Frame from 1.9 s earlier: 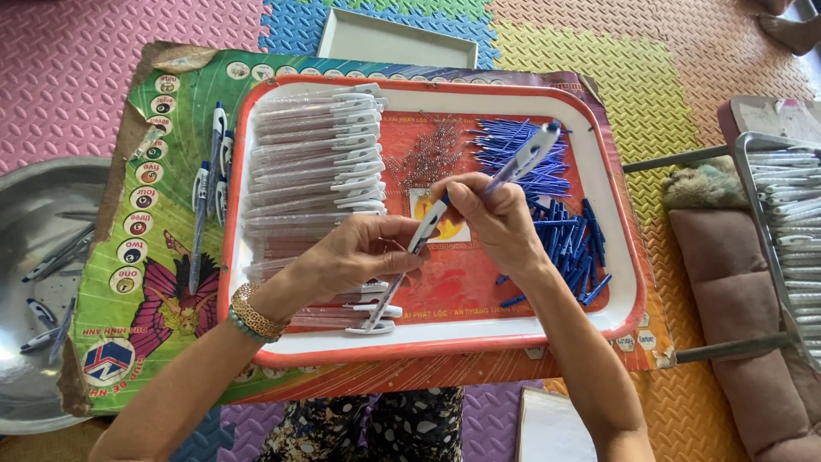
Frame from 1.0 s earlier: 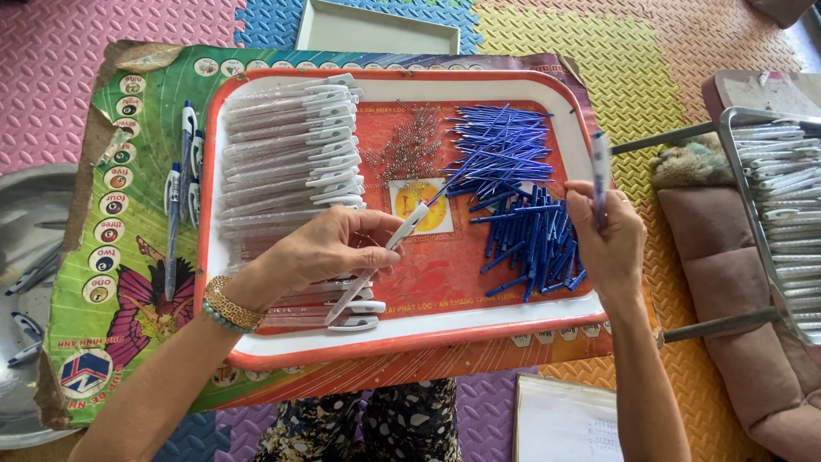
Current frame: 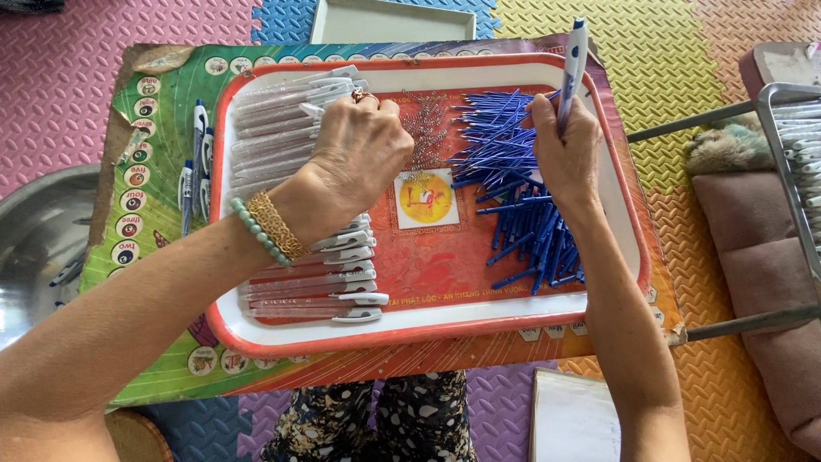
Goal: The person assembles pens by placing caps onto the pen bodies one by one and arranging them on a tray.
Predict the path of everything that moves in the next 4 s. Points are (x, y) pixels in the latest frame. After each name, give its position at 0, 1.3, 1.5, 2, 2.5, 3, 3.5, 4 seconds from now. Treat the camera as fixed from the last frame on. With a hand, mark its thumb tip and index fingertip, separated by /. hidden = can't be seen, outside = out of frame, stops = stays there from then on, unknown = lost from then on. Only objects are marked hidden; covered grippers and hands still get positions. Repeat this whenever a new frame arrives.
blue and white click pen: (571, 80) (517, 107) (563, 79) (487, 134) (480, 158) (486, 164) (476, 174) (472, 178)
clear pen with white clip: (353, 124) (296, 200) stops
clear pen with white clip: (186, 212) (187, 230) (153, 216) (329, 202) (344, 226) (347, 215) (353, 219) (358, 222)
left hand: (367, 150)/(374, 146) (205, 195)/(195, 184) (169, 179)/(169, 172) (345, 187)/(353, 138) (373, 216)/(385, 167) (368, 211)/(386, 176) (374, 220)/(387, 177) (378, 222)/(387, 179)
right hand: (542, 98)/(525, 111) (517, 118)/(523, 122) (532, 103)/(515, 135) (420, 154)/(424, 150) (393, 178)/(407, 165) (398, 176)/(417, 171) (393, 191)/(407, 184) (387, 195)/(402, 189)

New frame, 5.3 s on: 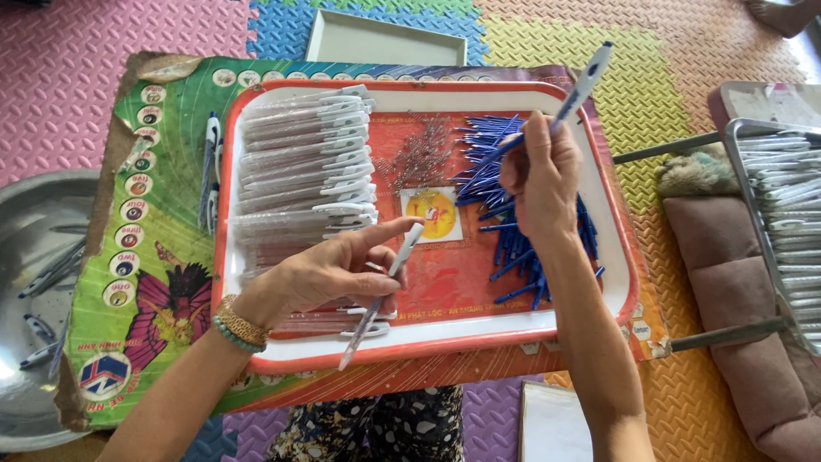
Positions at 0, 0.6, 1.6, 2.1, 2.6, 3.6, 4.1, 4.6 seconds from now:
blue and white click pen: (575, 96) (563, 154) (540, 115) (538, 122) (547, 134) (549, 127) (576, 113) (513, 141)
clear pen with white clip: (382, 293) (387, 256) (353, 196) (349, 173) (326, 225) (297, 213) stops
clear pen with white clip: (208, 167) (208, 167) (208, 167) (208, 167) (208, 167) (208, 167) (208, 173) (349, 188)
left hand: (392, 288)/(415, 220) (408, 234)/(429, 200) (378, 194)/(381, 179) (363, 184)/(368, 192) (339, 225)/(344, 224) (214, 179)/(197, 151) (218, 190)/(206, 176) (354, 180)/(358, 157)
right hand: (539, 120)/(527, 136) (521, 169)/(506, 173) (513, 144)/(510, 140) (521, 145)/(511, 142) (536, 161)/(525, 154) (541, 144)/(539, 137) (547, 126)/(525, 147) (467, 137)/(457, 150)

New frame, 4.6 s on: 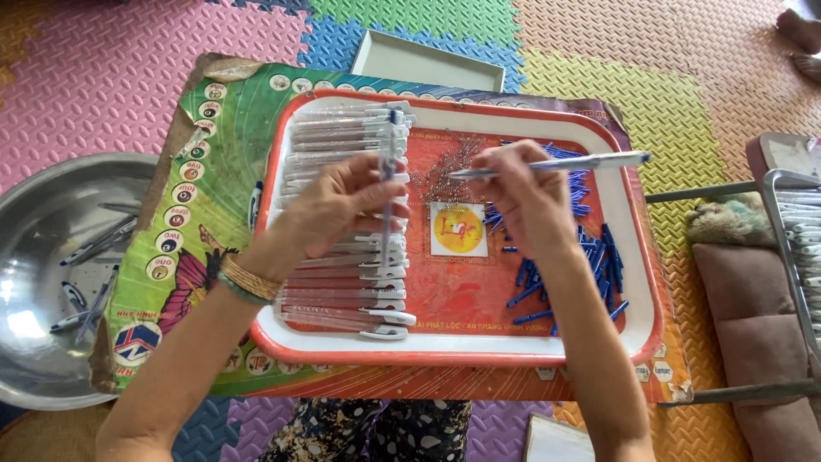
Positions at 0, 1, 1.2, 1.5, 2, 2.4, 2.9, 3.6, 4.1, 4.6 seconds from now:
blue and white click pen: (552, 164) (518, 212) (514, 226) (449, 298) (490, 154) (610, 107) (612, 213) (618, 132) (603, 138) (592, 139)
clear pen with white clip: (389, 193) (413, 235) (413, 239) (407, 233) (414, 264) (410, 278) (405, 279) (392, 188) (395, 160) (456, 197)
left hand: (394, 187)/(399, 165) (428, 244)/(431, 207) (428, 244)/(428, 213) (427, 237)/(428, 212) (430, 267)/(444, 236) (429, 281)/(446, 247) (425, 281)/(441, 250) (407, 189)/(413, 185) (412, 176)/(419, 174) (479, 213)/(485, 202)
right hand: (507, 157)/(495, 168) (439, 214)/(456, 209) (433, 218)/(450, 215) (416, 245)/(417, 250) (456, 193)/(444, 191) (581, 133)/(555, 153) (590, 229)/(598, 229) (577, 144)/(557, 153) (564, 153)/(550, 156) (556, 161)/(547, 166)

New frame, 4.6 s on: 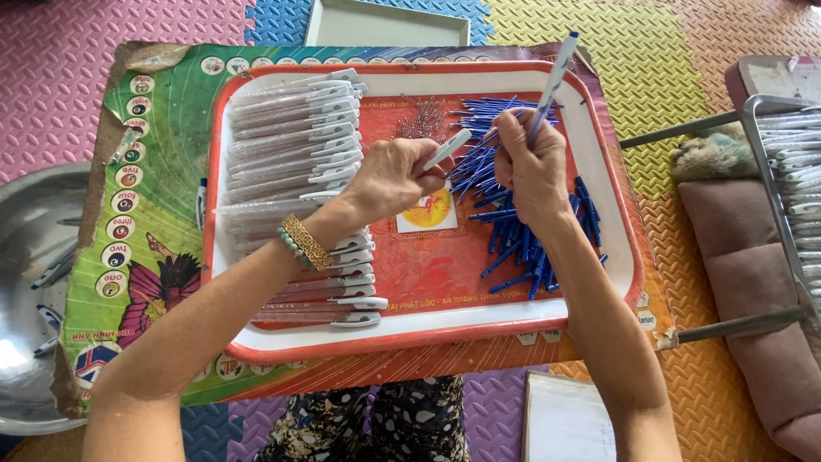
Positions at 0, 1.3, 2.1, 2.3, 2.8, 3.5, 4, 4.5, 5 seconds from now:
blue and white click pen: (550, 90) (551, 110) (544, 118) (537, 120) (531, 123) (518, 127) stops
clear pen with white clip: (417, 171) (301, 217) (299, 204) stops
blue and white click pen: hidden hidden hidden hidden (64, 294) (64, 294) (64, 294) (64, 294) (104, 289)
blue and white click pen: hidden hidden hidden hidden hidden hidden hidden (165, 312) (148, 287)
blue and white click pen: hidden hidden hidden hidden hidden hidden hidden (172, 316) (158, 294)
left hand: (441, 185)/(445, 172) (299, 209)/(286, 169) (209, 220)/(197, 192) (207, 245)/(192, 199) (223, 169)/(207, 136) (243, 132)/(200, 92) (231, 165)/(207, 129) (201, 227)/(190, 181) (182, 284)/(159, 242)
right hand: (516, 119)/(506, 125) (539, 124)/(538, 116) (532, 128)/(533, 122) (529, 131)/(528, 124) (529, 134)/(528, 129) (518, 143)/(520, 135) (523, 140)/(527, 130) (520, 140)/(527, 139) (520, 143)/(526, 148)

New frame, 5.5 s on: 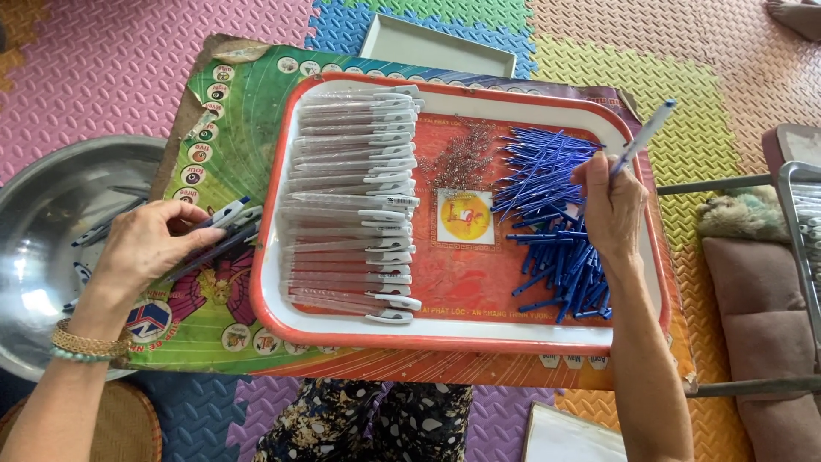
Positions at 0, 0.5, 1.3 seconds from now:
blue and white click pen: (639, 141) (568, 168) (535, 207)
blue and white click pen: (195, 235) (399, 226) (418, 219)
left hand: (221, 234)/(205, 224) (406, 220)/(412, 189) (435, 237)/(436, 203)
right hand: (602, 156)/(572, 178) (489, 176)/(492, 178) (444, 214)/(462, 205)

